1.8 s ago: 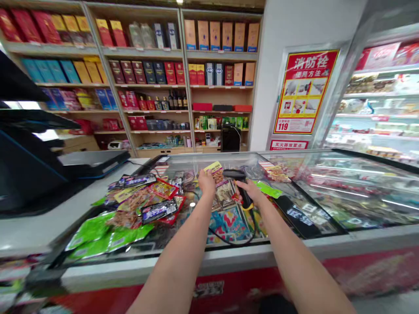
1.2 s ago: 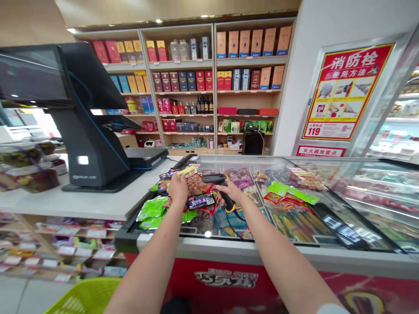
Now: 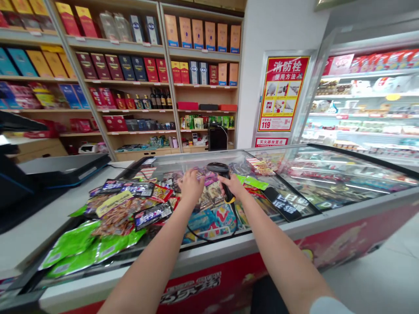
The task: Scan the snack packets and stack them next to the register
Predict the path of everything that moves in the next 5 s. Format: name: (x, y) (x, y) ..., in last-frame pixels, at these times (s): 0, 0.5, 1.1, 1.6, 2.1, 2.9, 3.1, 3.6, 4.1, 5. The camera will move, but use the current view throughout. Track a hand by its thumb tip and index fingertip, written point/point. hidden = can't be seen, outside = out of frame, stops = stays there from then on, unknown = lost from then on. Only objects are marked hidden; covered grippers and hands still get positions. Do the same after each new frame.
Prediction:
black barcode scanner: (222, 174) (257, 177) (250, 184) (250, 184) (245, 183) (145, 207) (137, 208) (168, 194) (240, 177) (247, 180)
green snack packet: (242, 180) (234, 176) (227, 170) (228, 170) (224, 169) (105, 205) (109, 215) (98, 217) stops
red snack packet: (233, 191) (233, 191) (233, 191) (233, 191) (233, 191) (233, 191) (233, 191) (233, 191) (233, 190) (224, 166)
left hand: (202, 177)/(199, 172) (232, 184)/(225, 178) (216, 173)/(217, 173) (217, 173)/(218, 173) (213, 174)/(215, 173) (87, 215)/(88, 212) (100, 214)/(95, 206) (123, 198)/(116, 191) (228, 189)/(223, 185) (222, 172)/(222, 168)
right hand: (215, 177)/(219, 180) (251, 177)/(252, 181) (245, 186)/(249, 193) (245, 187)/(248, 192) (240, 186)/(242, 189) (134, 218)/(147, 212) (124, 221)/(140, 215) (158, 202)/(169, 199) (234, 178)/(237, 183) (241, 181)/(245, 185)

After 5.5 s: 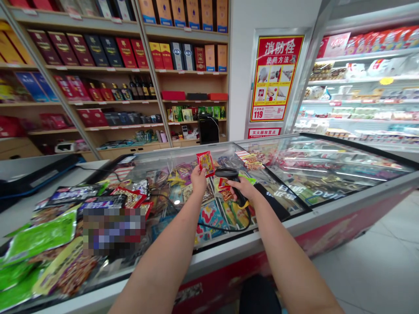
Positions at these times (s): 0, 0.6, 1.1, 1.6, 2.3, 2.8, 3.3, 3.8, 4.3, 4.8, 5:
black barcode scanner: (232, 180) (232, 180) (232, 180) (232, 180) (224, 180) (151, 190) (114, 207) (178, 184) (245, 171) (249, 170) (246, 173)
red snack packet: (206, 163) (206, 164) (205, 165) (205, 165) (196, 165) (85, 191) (66, 212) (59, 210) stops
green snack packet: (249, 180) (249, 180) (249, 180) (249, 180) (249, 180) (249, 180) (249, 180) (249, 180) (249, 180) (236, 176) (226, 167)
left hand: (204, 169)/(206, 164) (204, 169)/(205, 165) (204, 170)/(205, 166) (203, 170)/(205, 166) (195, 170)/(198, 167) (81, 195)/(86, 190) (64, 212)/(59, 206) (130, 184)/(128, 176) (231, 175)/(224, 175) (226, 174)/(227, 175) (215, 166)/(215, 165)
right hand: (225, 183)/(230, 185) (224, 183)/(231, 187) (225, 184)/(229, 186) (225, 184)/(229, 185) (217, 181)/(220, 186) (138, 201)/(152, 197) (96, 219)/(115, 212) (167, 193)/(177, 191) (237, 172)/(241, 177) (241, 172)/(242, 174) (240, 174)/(241, 177)

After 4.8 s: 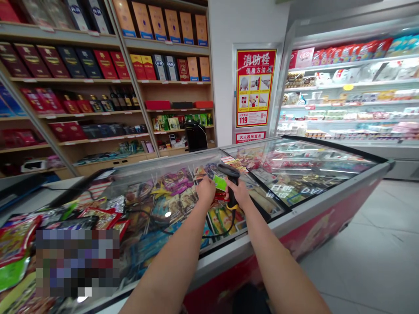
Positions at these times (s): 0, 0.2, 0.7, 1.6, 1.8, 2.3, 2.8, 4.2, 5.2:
black barcode scanner: (231, 177) (229, 180) (223, 187) (222, 188) (219, 188) (167, 195) (80, 225) (225, 176) (225, 179)
green snack packet: (220, 183) (210, 175) (205, 171) (205, 172) (202, 175) (138, 194) (21, 234) (18, 236) (18, 236)
red snack packet: (213, 197) (213, 197) (213, 197) (213, 197) (213, 197) (213, 197) (213, 197) (213, 197) (204, 186)
left hand: (211, 182)/(212, 183) (200, 175)/(199, 174) (199, 176)/(196, 171) (199, 176)/(195, 171) (196, 177)/(193, 173) (128, 197)/(124, 191) outside (215, 190)/(207, 188) (204, 193)/(201, 190)
right hand: (223, 179)/(226, 181) (222, 182)/(224, 184) (216, 191)/(220, 192) (215, 191)/(220, 195) (212, 192)/(217, 192) (159, 205)/(168, 201) (59, 244)/(86, 231) (219, 178)/(221, 182) (218, 182)/(220, 187)

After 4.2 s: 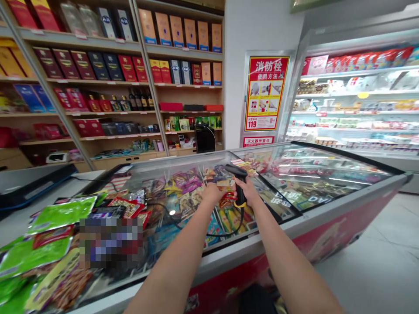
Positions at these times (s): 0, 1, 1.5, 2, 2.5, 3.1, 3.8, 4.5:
black barcode scanner: (238, 177) (237, 180) (232, 187) (233, 188) (231, 188) (179, 192) (135, 207) (229, 181)
red snack packet: (228, 199) (216, 185) (207, 172) (205, 172) (204, 172) (121, 190) (111, 199) (100, 209)
left hand: (226, 190)/(218, 187) (215, 192)/(212, 189) (205, 175)/(207, 170) unknown
right hand: (233, 178)/(233, 182) (231, 182)/(233, 187) (226, 191)/(230, 191) (225, 192)/(232, 196) (224, 192)/(229, 194) (171, 201)/(179, 200) (122, 218)/(135, 212) (223, 183)/(225, 183)

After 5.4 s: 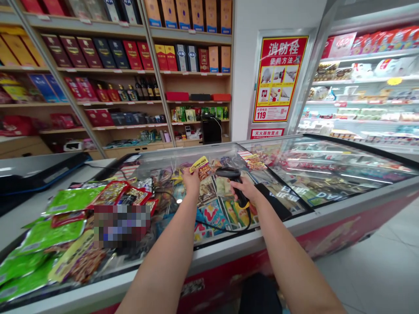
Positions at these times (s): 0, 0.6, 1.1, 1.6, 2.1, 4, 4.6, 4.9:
black barcode scanner: (233, 179) (233, 181) (221, 178) (159, 186) (122, 192) (242, 172) (235, 180) (234, 181)
yellow-topped brown snack packet: (200, 168) (204, 168) (197, 169) (104, 180) (91, 196) (93, 191) stops
red snack packet: (239, 192) (239, 192) (239, 192) (239, 192) (239, 192) (214, 165) (207, 163) (208, 163)
left hand: (196, 169)/(196, 169) (199, 169)/(200, 169) (192, 172)/(193, 171) (100, 183)/(103, 182) (85, 194)/(96, 191) (212, 170)/(213, 168) (205, 171)/(207, 165) (206, 171)/(208, 165)
right hand: (226, 183)/(229, 183) (226, 187)/(231, 188) (214, 184)/(218, 184) (148, 194)/(158, 191) (108, 202)/(123, 196) (235, 176)/(236, 177) (226, 184)/(232, 185) (226, 185)/(232, 187)

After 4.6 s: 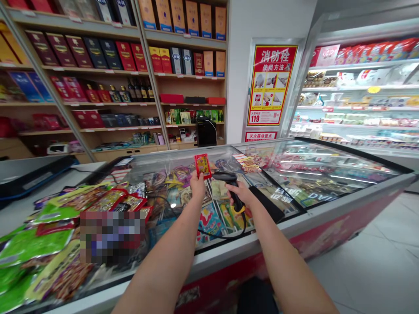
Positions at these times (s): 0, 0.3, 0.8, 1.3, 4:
black barcode scanner: (230, 183) (230, 184) (222, 181) (157, 185) (237, 171)
red snack packet: (203, 166) (204, 166) (195, 167) (96, 180) (130, 204)
yellow-topped brown snack packet: (251, 164) (251, 164) (251, 164) (251, 164) (222, 184)
left hand: (201, 174)/(203, 168) (201, 174)/(203, 168) (192, 173)/(196, 170) (104, 187)/(107, 182) (225, 187)/(214, 181)
right hand: (222, 187)/(227, 188) (222, 188)/(228, 190) (215, 186)/(217, 186) (146, 193)/(157, 190) (230, 172)/(231, 175)

